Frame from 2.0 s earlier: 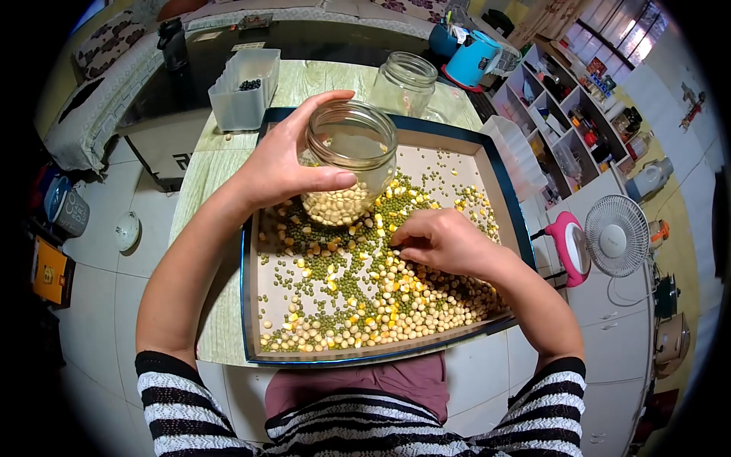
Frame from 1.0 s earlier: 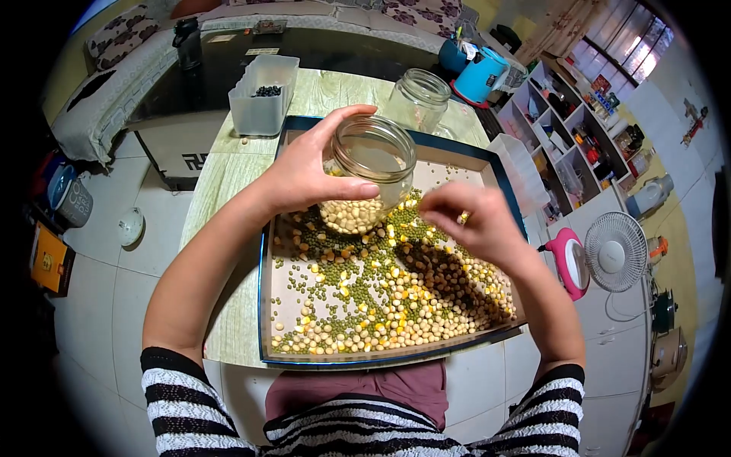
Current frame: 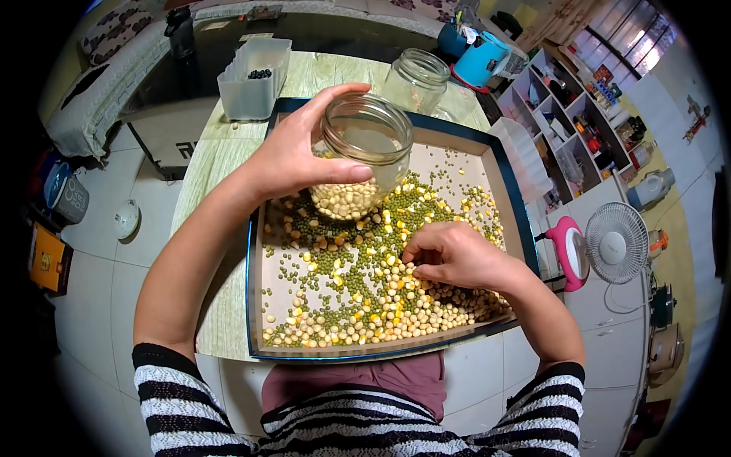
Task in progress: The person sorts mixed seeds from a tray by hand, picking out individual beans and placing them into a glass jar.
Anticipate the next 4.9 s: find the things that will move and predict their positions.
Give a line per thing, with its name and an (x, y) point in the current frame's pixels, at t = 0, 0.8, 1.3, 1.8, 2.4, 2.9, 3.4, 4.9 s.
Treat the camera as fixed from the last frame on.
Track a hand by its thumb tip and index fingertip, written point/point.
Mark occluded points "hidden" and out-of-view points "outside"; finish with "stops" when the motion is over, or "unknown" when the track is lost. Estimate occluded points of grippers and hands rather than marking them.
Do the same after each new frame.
right hand: (418, 272)/(412, 257) (418, 269)/(412, 259) (439, 216)/(438, 210) (417, 131)/(415, 115) (426, 267)/(420, 256) (415, 275)/(415, 264) (413, 275)/(412, 265) (404, 281)/(393, 271)

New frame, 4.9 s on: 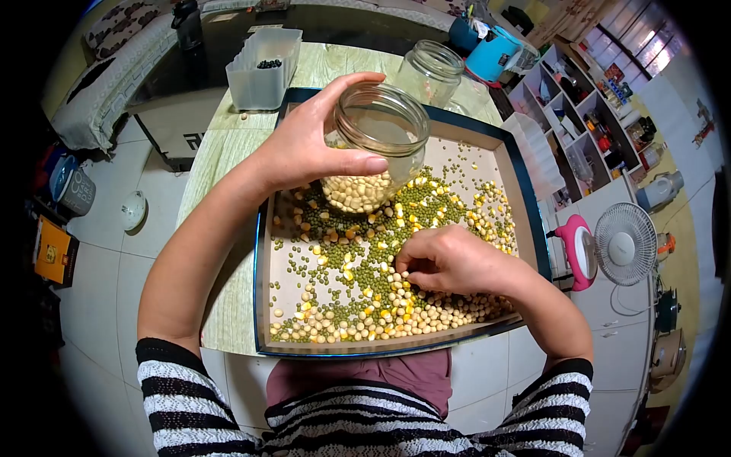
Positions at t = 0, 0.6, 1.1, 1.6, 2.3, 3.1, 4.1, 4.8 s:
pale soybean: (404, 274) (434, 112) hidden hidden hidden hidden hidden hidden
right hand: (415, 276)/(404, 266) (437, 127)/(436, 112) (404, 267)/(401, 252) (399, 275)/(392, 266) (444, 140)/(445, 128) (400, 269)/(396, 259) (401, 280)/(398, 273) (407, 285)/(404, 275)

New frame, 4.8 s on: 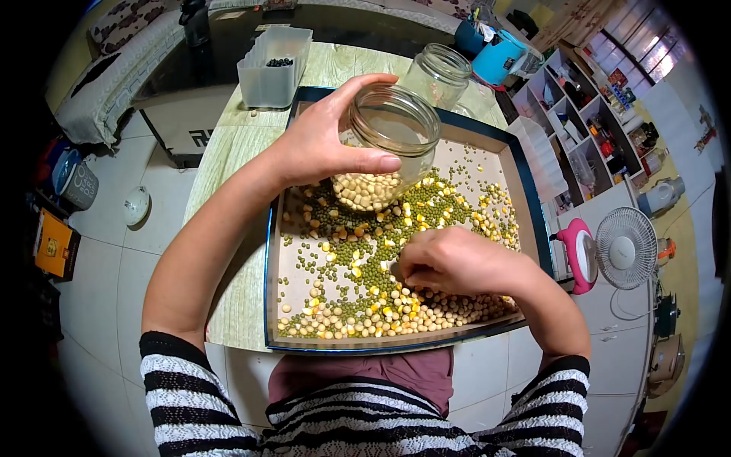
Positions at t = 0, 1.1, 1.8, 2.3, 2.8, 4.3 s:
right hand: (415, 282)/(411, 273) (434, 148)/(439, 139) (446, 157)/(447, 143) (429, 272)/(422, 258) (423, 277)/(418, 264) (463, 253)/(456, 240)

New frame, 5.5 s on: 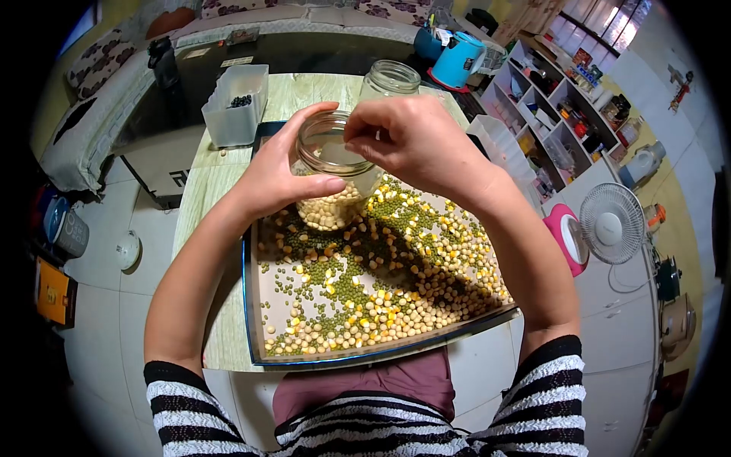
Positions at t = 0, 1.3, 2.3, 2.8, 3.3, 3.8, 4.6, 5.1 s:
right hand: (358, 142)/(359, 132) (446, 221)/(445, 215) (449, 221)/(449, 216) (452, 222)/(451, 217) (461, 185)/(459, 184) (368, 122)/(367, 109) (447, 233)/(446, 228) (444, 224)/(445, 219)

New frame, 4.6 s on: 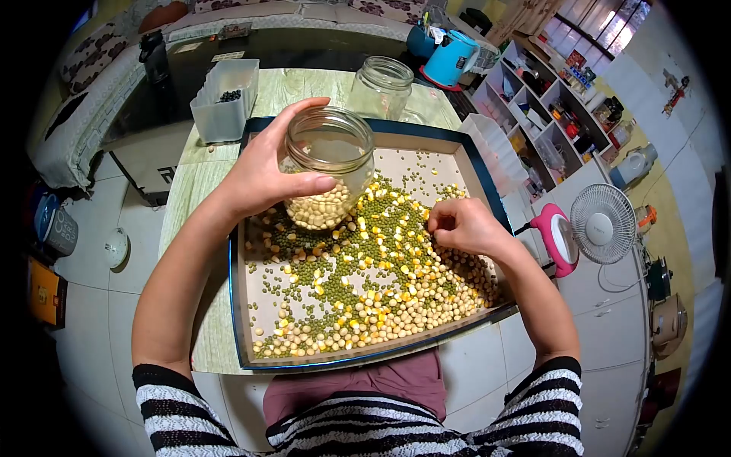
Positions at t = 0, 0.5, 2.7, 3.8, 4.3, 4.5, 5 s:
right hand: (438, 233)/(437, 228) (435, 223)/(436, 219) (429, 242)/(428, 234) (400, 174)/(399, 164) (415, 251)/(413, 241) (414, 250)/(416, 241) (448, 217)/(451, 211)

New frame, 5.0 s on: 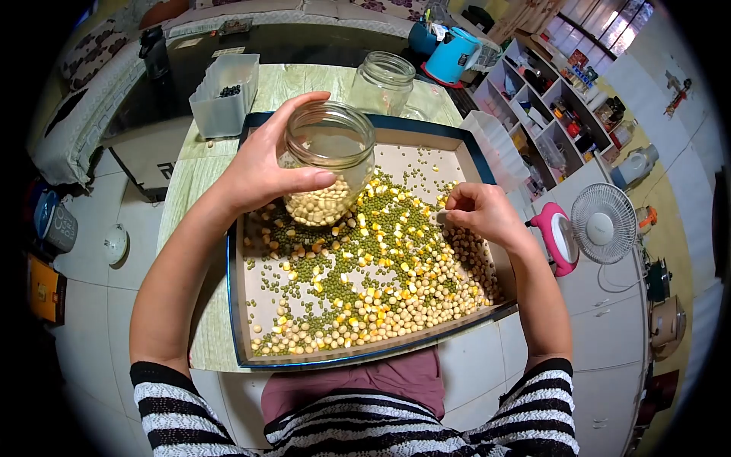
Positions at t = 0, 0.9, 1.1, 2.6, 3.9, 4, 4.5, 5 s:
right hand: (449, 215)/(452, 208) (400, 114)/(404, 110) (356, 127)/(360, 117) (457, 194)/(457, 188) (470, 186)/(470, 182) (473, 191)/(469, 187) (467, 187)/(464, 184) (463, 193)/(460, 191)

